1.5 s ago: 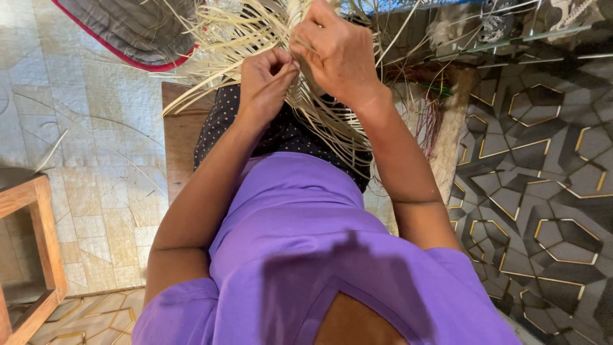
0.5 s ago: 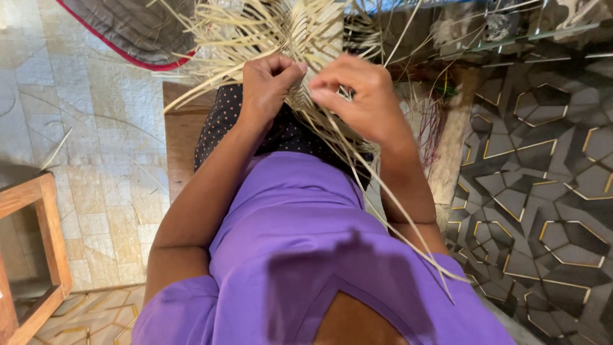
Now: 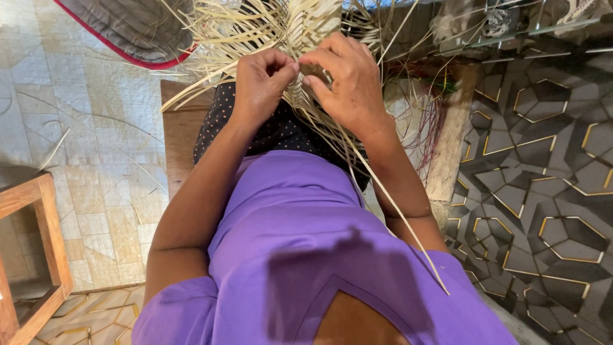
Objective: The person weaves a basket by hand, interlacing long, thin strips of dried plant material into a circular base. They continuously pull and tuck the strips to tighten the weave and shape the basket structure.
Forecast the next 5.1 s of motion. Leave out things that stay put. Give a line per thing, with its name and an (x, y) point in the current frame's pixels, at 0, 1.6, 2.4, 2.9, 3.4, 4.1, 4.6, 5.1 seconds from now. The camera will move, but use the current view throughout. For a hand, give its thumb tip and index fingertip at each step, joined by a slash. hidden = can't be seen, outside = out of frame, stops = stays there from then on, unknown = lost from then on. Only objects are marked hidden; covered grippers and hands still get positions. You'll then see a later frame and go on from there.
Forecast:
partly woven straw basket: (305, 46) (284, 34) (303, 34) (298, 43) (299, 40) (316, 51) (316, 54) (310, 47)
left hand: (296, 68)/(296, 75) (290, 55)/(292, 66) (301, 57)/(300, 75) (295, 53)/(284, 89) (299, 51)/(300, 67) (311, 59)/(299, 86) (314, 64)/(311, 85) (288, 66)/(289, 73)
right hand: (304, 79)/(304, 61) (286, 37)/(298, 48) unknown

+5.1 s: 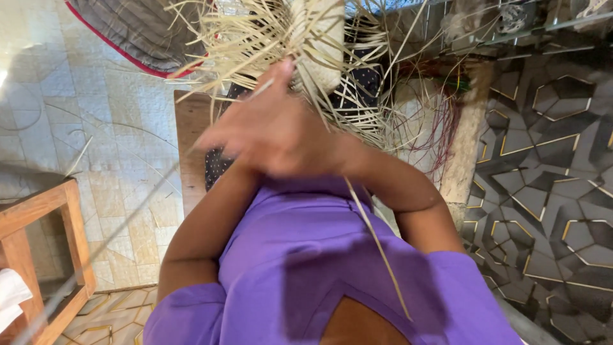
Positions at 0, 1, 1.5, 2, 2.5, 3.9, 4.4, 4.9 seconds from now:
partly woven straw basket: (308, 48) (303, 42) (302, 46) (294, 43) (299, 47) (291, 52) (290, 46) (299, 48)
left hand: (290, 68)/(292, 75) (297, 63)/(295, 74) (297, 73)/(295, 82) (290, 73)/(291, 82) (290, 80)/(293, 87) (291, 68)/(291, 77) (291, 72)/(286, 86) (296, 72)/(297, 84)
right hand: (231, 147)/(209, 142) (325, 62)/(327, 57) (311, 57)/(306, 60) (279, 55)/(288, 55) (298, 93)/(297, 94) (266, 45)/(284, 57) (284, 44)/(306, 54) (308, 95)/(343, 105)

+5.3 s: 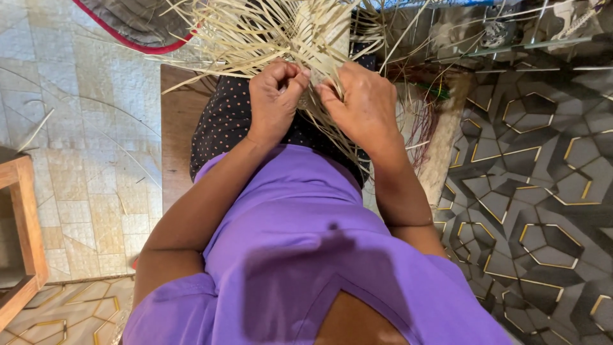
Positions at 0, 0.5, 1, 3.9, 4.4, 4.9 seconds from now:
left hand: (304, 72)/(296, 89) (305, 76)/(303, 85) (301, 63)/(296, 74) (310, 63)/(299, 61) (311, 65)/(302, 59) (314, 66)/(305, 55)
right hand: (321, 85)/(343, 98) (324, 70)/(333, 87) (305, 39)/(311, 43) outside (317, 53)/(316, 52) (320, 54)/(310, 46)

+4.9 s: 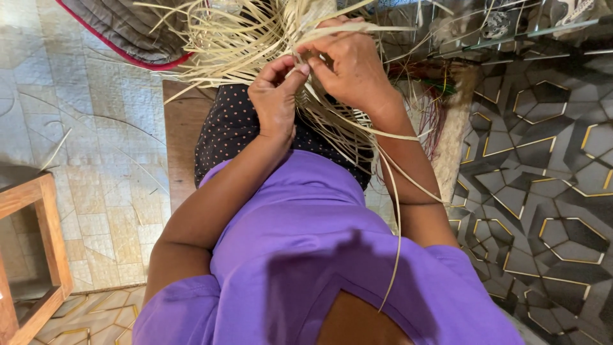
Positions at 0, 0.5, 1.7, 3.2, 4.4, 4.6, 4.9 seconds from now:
partly woven straw basket: (302, 48) (305, 51) (319, 54) (289, 57) (279, 57) stops
left hand: (307, 69)/(297, 59) (300, 66)/(294, 64) (308, 62)/(303, 86) (268, 60)/(268, 69) (286, 83)/(288, 82) (285, 82)/(287, 88) (281, 85)/(288, 85)
right hand: (309, 57)/(299, 50) (299, 60)/(313, 62) (196, 212)/(173, 194) (306, 64)/(318, 8) (303, 75)/(290, 72) (291, 76)/(282, 70) (277, 76)/(281, 76)

